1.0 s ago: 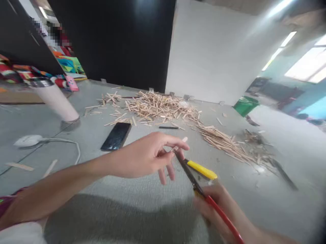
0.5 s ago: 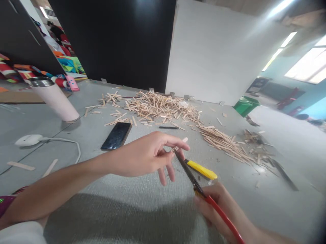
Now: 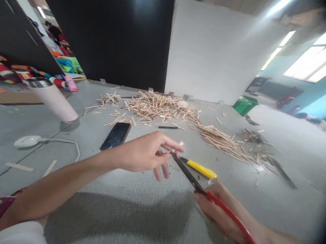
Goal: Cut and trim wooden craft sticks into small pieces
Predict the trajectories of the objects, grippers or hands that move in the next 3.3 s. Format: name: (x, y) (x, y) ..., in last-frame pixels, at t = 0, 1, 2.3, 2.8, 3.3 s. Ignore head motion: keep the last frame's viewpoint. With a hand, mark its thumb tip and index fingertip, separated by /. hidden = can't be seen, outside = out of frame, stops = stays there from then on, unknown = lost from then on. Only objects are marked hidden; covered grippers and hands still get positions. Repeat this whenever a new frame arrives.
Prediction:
flat wooden craft stick: (176, 148) (178, 139) (181, 144) (174, 151) (173, 154)
left hand: (172, 161)/(186, 153) (176, 148)/(190, 144) (178, 156)/(195, 152) (169, 160)/(184, 157) (162, 159)/(179, 162)
right hand: (189, 195)/(214, 216) (197, 192)/(205, 204) (195, 198)/(217, 216) (190, 199)/(215, 223) (186, 196)/(217, 229)

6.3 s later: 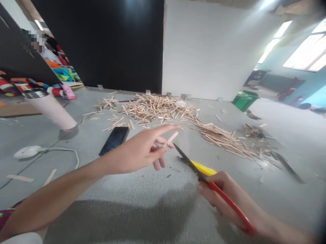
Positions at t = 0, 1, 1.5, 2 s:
flat wooden craft stick: (171, 140) (180, 142) (180, 142) (176, 145)
left hand: (170, 151)/(181, 129) (175, 148)/(179, 145) (177, 146)/(174, 151) (169, 154)/(162, 165)

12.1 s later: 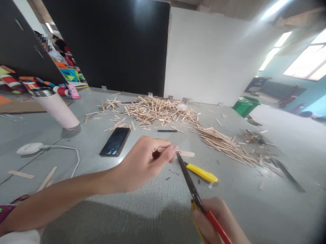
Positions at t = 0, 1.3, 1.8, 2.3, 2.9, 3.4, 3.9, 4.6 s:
scissors with red and yellow handles: (201, 206) (203, 204) (201, 204) (199, 204) (199, 205) (197, 204) (194, 204) (193, 204)
flat wooden craft stick: (183, 153) (177, 154) (181, 154) (178, 151) (177, 154) (175, 157) (174, 158) (172, 159)
left hand: (177, 147)/(167, 167) (173, 149)/(154, 158) (175, 150)/(185, 158) (172, 152)/(180, 157) (169, 154)/(177, 162) (165, 158)/(174, 165) (165, 158)/(172, 167) (163, 161)/(170, 171)
right hand: (195, 212)/(206, 230) (195, 213)/(200, 234) unknown

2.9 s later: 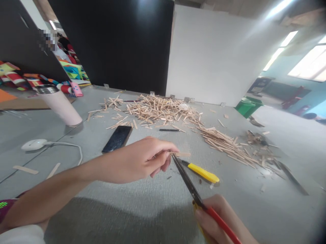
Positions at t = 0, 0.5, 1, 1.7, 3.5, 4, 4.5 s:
scissors with red and yellow handles: (202, 205) (199, 204) (196, 204) (195, 204) hidden (199, 197) (196, 193)
flat wooden craft stick: (179, 154) (177, 157) (177, 157) (174, 159) (175, 158) (171, 160) (170, 159)
left hand: (172, 154)/(180, 162) (168, 157)/(177, 164) (168, 157)/(174, 167) (166, 160)/(173, 170) (166, 159)/(166, 171) (164, 160)/(158, 171) (158, 168)/(161, 171)

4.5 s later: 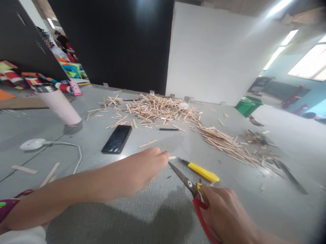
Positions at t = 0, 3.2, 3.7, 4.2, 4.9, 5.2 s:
scissors with red and yellow handles: (196, 192) (202, 198) stops
left hand: (158, 168)/(161, 170) (179, 142)/(174, 160) (177, 149)/(173, 164) (178, 141)/(174, 159) (178, 145)/(172, 162) (178, 150)/(171, 165)
right hand: (205, 197)/(204, 207) (192, 208)/(213, 226) unknown

